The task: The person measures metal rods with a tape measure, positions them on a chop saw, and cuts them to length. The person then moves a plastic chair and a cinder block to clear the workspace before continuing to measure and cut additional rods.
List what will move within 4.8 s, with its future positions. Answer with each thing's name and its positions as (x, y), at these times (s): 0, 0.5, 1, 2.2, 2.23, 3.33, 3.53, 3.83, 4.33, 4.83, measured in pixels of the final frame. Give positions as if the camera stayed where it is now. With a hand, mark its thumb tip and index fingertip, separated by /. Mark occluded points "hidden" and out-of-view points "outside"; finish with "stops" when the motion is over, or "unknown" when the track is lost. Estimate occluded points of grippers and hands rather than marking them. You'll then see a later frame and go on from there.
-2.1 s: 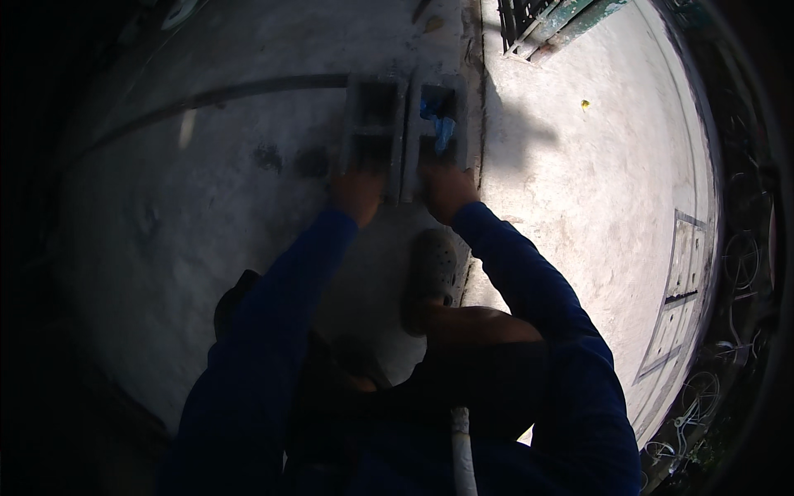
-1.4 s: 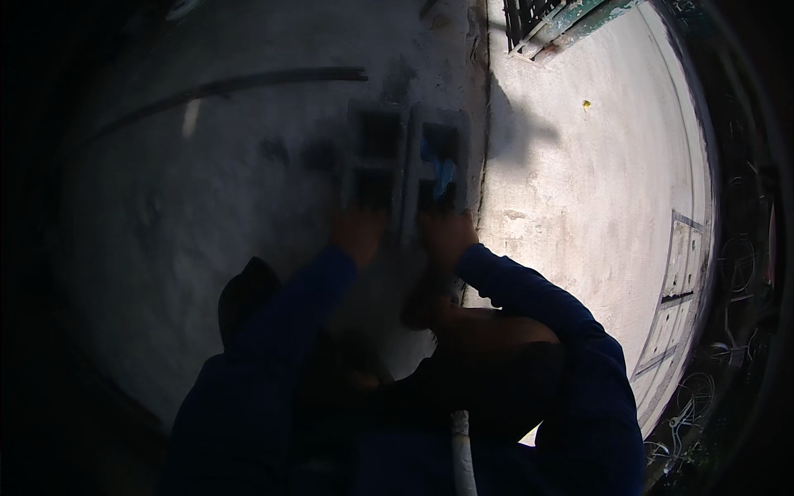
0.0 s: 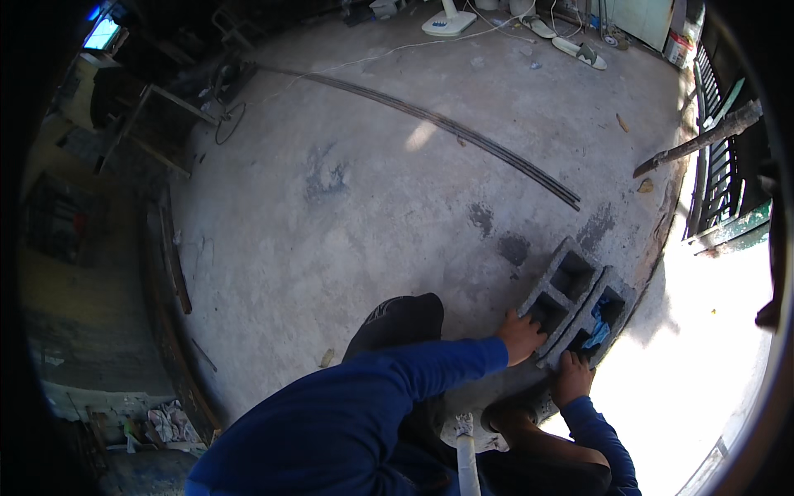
left hand: (530, 345)/(537, 339) (531, 343)/(536, 339) (528, 344)/(536, 338) (523, 349)/(532, 342) (522, 349)/(531, 343) (520, 347)/(531, 335) (527, 347)/(537, 331) (388, 381)/(387, 372) (258, 340)/(266, 333) (249, 69)/(270, 98)
right hand: (551, 374)/(564, 361) (551, 374)/(564, 360) (552, 374)/(564, 361) (550, 380)/(562, 367) (550, 380)/(562, 367) (546, 373)/(558, 361) (553, 388)/(565, 369) outside (602, 438)/(623, 405) outside/(249, 18)

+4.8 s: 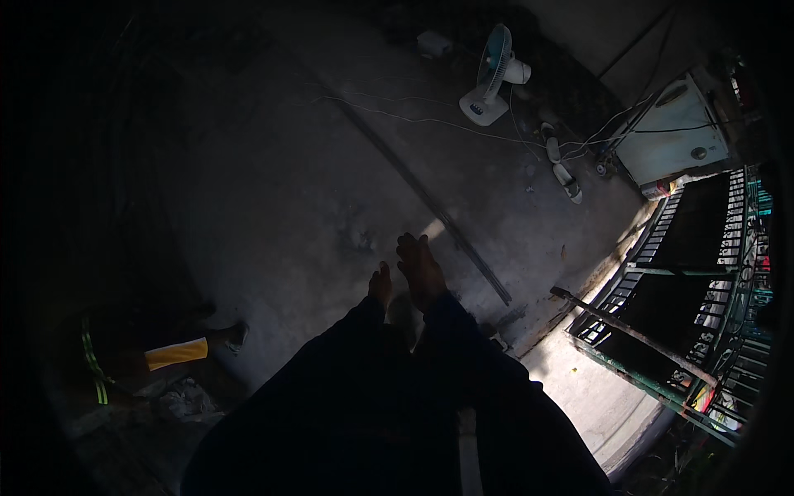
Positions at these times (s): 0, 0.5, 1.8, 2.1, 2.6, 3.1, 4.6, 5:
left hand: (386, 259)/(385, 263) (294, 223)/(284, 226) (292, 111)/(289, 126) (287, 61)/(290, 75) (239, 17)/(240, 23) (232, 64)/(238, 64) (250, 79)/(257, 82) (234, 61)/(238, 68)
right hand: (423, 242)/(403, 237) (439, 198)/(442, 184) outside/(400, 1) outside outside (261, 15)/(257, 13) (237, 16)/(235, 16) (219, 25)/(218, 24)

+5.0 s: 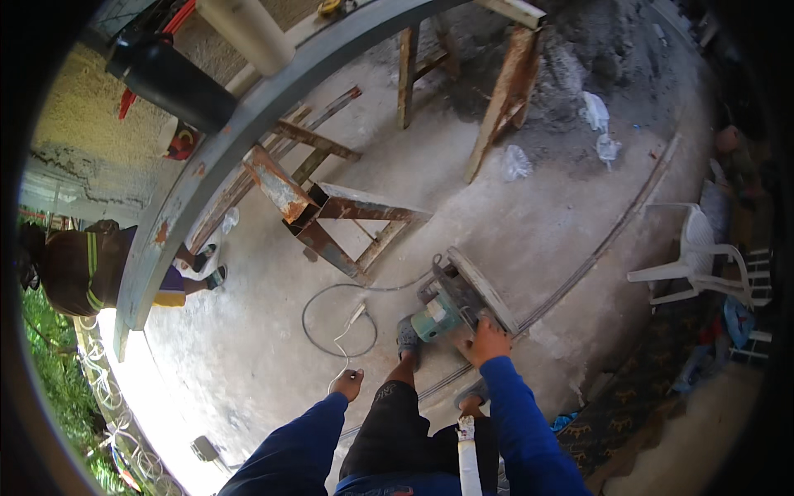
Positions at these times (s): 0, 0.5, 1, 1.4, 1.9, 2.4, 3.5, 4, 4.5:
yellow tape measure: (331, 7) (331, 7) (331, 7) (352, 1) (456, 420) (448, 495) outside (475, 457) (462, 400)
left hand: (360, 373)/(353, 373) (422, 336)/(438, 340) (399, 52)/(370, 31) (357, 3)/outside (431, 376)/(474, 384) (442, 494)/(441, 492) outside (476, 450)/(472, 449) (470, 401)/(460, 395)
right hand: (466, 344)/(485, 327) (464, 337)/(475, 313) (563, 416)/(581, 407) (509, 461)/(530, 452) (456, 444)/(470, 392) outside/(449, 486) outside (507, 410)/(511, 406) (504, 344)/(499, 333)

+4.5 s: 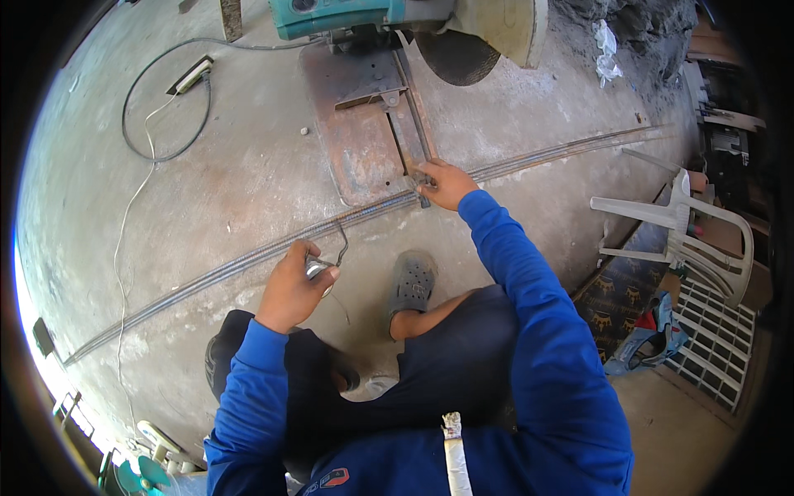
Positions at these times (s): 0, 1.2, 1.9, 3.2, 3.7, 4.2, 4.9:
teal chop saw: (391, 60) (386, 69) (383, 62) (373, 13) stops
yellow tape measure: (318, 268) (308, 278) (310, 274) (354, 341) outside outside outside
left hand: (334, 276)/(314, 258) (318, 289)/(307, 263) (319, 286)/(309, 260) (346, 319)/(347, 315) outside unknown
right hand: (422, 188)/(419, 165) (415, 225)/(424, 218) (421, 255)/(434, 242) (388, 301)/(388, 251) outside (415, 494)/(424, 444) (280, 474)/(311, 441)

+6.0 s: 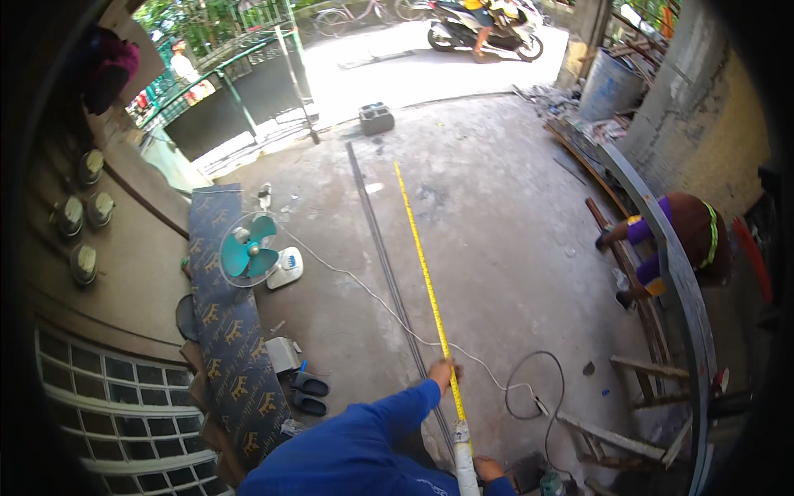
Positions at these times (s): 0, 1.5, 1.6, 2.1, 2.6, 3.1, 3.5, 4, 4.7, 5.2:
yellow tape measure: (475, 466) (470, 430) (470, 429) (473, 423) (476, 429) (480, 424) (479, 416) (476, 431) (486, 483) outside
left hand: (449, 354)/(454, 358) (448, 351)/(449, 353) (449, 351)/(449, 354) (456, 344)/(457, 348) (455, 362)/(456, 365) (457, 357)/(458, 359) (464, 341)/(465, 344) (459, 351)/(460, 356) (456, 344)/(456, 346) (451, 340)/(452, 341)
right hand: (471, 461)/(468, 464) (467, 428)/(463, 429) (466, 425)/(462, 426) (472, 417)/(470, 421) (471, 431)/(467, 435) (480, 421)/(478, 424) (481, 409)/(476, 414) (475, 420)/(473, 424) (486, 470)/(483, 474) outside

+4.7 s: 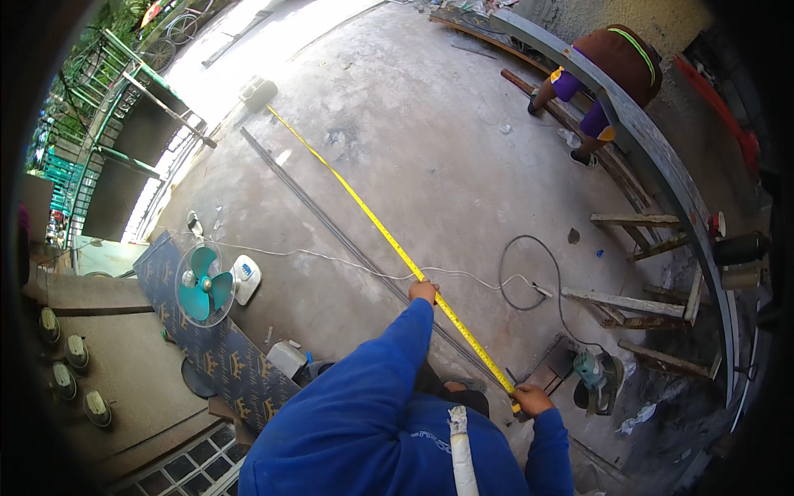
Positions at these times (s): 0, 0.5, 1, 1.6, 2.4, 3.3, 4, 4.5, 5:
yellow tape measure: (519, 404) (534, 452) (547, 439) (549, 438) (538, 404) (533, 366) (580, 439) (575, 433) (565, 423)
left hand: (426, 279)/(428, 280) (421, 275)/(423, 275) (450, 304)/(451, 303) (462, 315)/(462, 314) (520, 375)/(516, 380) (527, 358)/(531, 355) (523, 359)/(522, 356) (520, 370)/(522, 357) (488, 435)/(476, 431)
right hand: (512, 394)/(512, 397) (532, 442)/(530, 444) (545, 433)/(540, 436) (547, 428)/(541, 433) (539, 397)/(538, 398) (540, 367)/(537, 368) (575, 440)/(575, 440) (575, 431)/(574, 431) (565, 421)/(565, 422)

